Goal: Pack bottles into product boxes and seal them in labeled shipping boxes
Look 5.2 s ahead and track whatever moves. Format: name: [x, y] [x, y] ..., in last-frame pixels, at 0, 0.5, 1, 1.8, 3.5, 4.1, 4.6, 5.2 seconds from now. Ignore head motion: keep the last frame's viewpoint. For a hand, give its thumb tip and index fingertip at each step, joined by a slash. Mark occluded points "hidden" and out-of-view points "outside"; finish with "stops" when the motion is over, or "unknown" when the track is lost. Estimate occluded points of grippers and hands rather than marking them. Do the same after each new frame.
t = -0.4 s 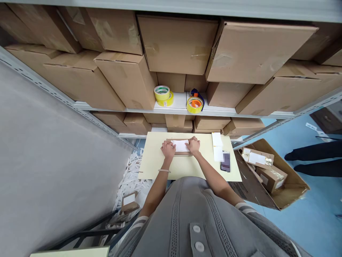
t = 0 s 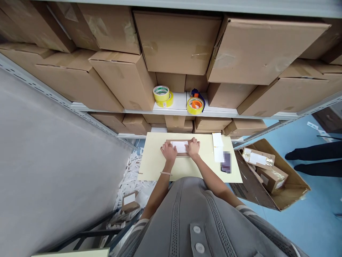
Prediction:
white shipping label: [180, 146] [180, 145] [179, 147] [178, 152] [151, 137] stops
small brown shipping box: [180, 148] [180, 148] [180, 148] [178, 154] [153, 138] stops
left hand: [174, 146]/[173, 147] [179, 149]/[179, 142] [172, 153]/[171, 145] [168, 156]/[164, 151] unknown
right hand: [186, 145]/[188, 144] [184, 149]/[183, 143] [188, 151]/[190, 143] [189, 159]/[191, 155] [161, 137]/[164, 132] [174, 190]/[174, 186] outside/[148, 252] outside

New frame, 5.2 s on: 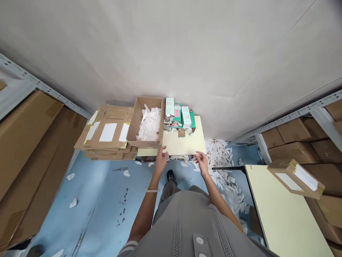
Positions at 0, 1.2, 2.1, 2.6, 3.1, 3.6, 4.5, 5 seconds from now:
green and white product box: [186, 116] [187, 115] [200, 156] [240, 206] [286, 252] [330, 245] [313, 228] [303, 223]
pink bottle with silver cap: hidden hidden hidden hidden hidden hidden [320, 231] [341, 239]
left hand: [167, 152]/[166, 147] [175, 130]/[174, 126] [198, 160]/[195, 149] [245, 215]/[237, 194] outside/[282, 244] [340, 249]/[327, 228] [304, 228]/[320, 225] [306, 234]/[320, 229]
right hand: [197, 155]/[196, 153] [185, 122]/[190, 114] [196, 168]/[207, 158] [238, 223]/[253, 214] outside [318, 256]/outside [323, 241]/[341, 247] [303, 227]/[309, 221]

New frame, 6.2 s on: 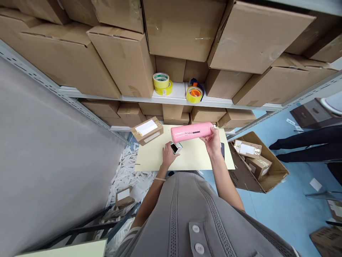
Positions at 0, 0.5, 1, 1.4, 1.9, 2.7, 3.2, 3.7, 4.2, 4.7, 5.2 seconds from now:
pink bottle with silver cap: [192, 131] [190, 133] [190, 134] [191, 136] [188, 133] [181, 138] [188, 138] [183, 140] [191, 139] [194, 139] [192, 143]
left hand: [178, 154]/[172, 142] [191, 146]/[183, 128] [189, 146]/[185, 134] [183, 142]/[181, 129] [183, 139]/[184, 134] [182, 144]/[179, 136] [184, 142]/[183, 139] [190, 146]/[180, 135] [189, 145]/[189, 133] [187, 145]/[177, 130] [191, 150]/[184, 138]
right hand: [211, 127]/[209, 128] [196, 137]/[188, 139] [204, 133]/[196, 138] [206, 132]/[205, 131] [197, 143]/[203, 135] [199, 140]/[193, 139] [196, 149]/[200, 141] [188, 151]/[194, 137] [198, 142]/[202, 131] [212, 138]/[209, 138] [208, 138]/[205, 140]

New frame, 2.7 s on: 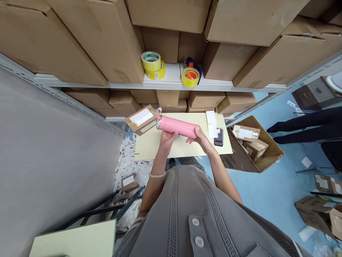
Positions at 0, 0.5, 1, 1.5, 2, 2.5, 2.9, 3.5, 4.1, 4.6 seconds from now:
pink bottle with silver cap: [177, 126] [184, 126] [180, 128] [187, 127] [191, 126] [188, 131] [188, 133] [195, 130] [196, 130] [200, 129]
left hand: [178, 132]/[174, 124] [180, 130]/[180, 127] [186, 134]/[176, 123] [185, 134]/[185, 121] [183, 133]/[172, 118] [187, 138]/[180, 126] [188, 139]/[181, 129] [168, 137]/[168, 135] [171, 140]/[166, 130] [160, 138]/[164, 137]
right hand: [195, 127]/[190, 127] [193, 137]/[197, 128] [185, 140]/[190, 125] [194, 130]/[199, 117] [209, 124]/[207, 124] [205, 125]/[203, 127] [204, 126]/[202, 128] [203, 130]/[211, 122] [205, 131]/[213, 123] [211, 130]/[219, 123]

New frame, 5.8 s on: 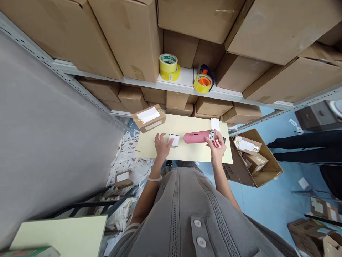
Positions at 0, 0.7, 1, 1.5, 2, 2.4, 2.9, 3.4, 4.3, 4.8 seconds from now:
pink bottle with silver cap: [199, 137] [205, 141] [207, 141] [203, 139] [194, 135] [191, 137] [190, 138] [198, 133] [196, 135] [197, 136]
left hand: [172, 139]/[165, 135] [179, 142]/[175, 134] [178, 143]/[177, 136] [175, 146]/[176, 137] [177, 143]/[179, 137] [172, 145]/[171, 142] [173, 142]/[173, 141] [177, 143]/[175, 145] [172, 141]/[174, 148] [178, 146]/[176, 144]
right hand: [208, 139]/[215, 131] [214, 144]/[222, 136] [215, 144]/[222, 136] [212, 142]/[219, 134] [203, 138]/[210, 129] [200, 137]/[206, 129] [201, 138]/[206, 130] [211, 135]/[217, 127] [207, 137]/[213, 129] [208, 137]/[214, 130]

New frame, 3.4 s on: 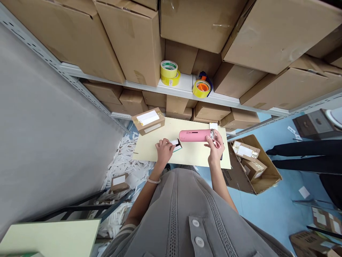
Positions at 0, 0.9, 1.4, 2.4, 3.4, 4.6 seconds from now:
pink bottle with silver cap: [196, 136] [194, 138] [195, 139] [187, 140] [175, 143] [174, 143]
left hand: [175, 146]/[173, 148] [170, 144]/[172, 151] [176, 149]/[174, 147] [175, 149]/[171, 136] [173, 148]/[174, 135] [174, 146]/[174, 138]
right hand: [208, 138]/[214, 131] [204, 140]/[210, 133] [205, 140]/[212, 134] [195, 141]/[202, 132] [172, 149]/[173, 137] [179, 145]/[175, 140]

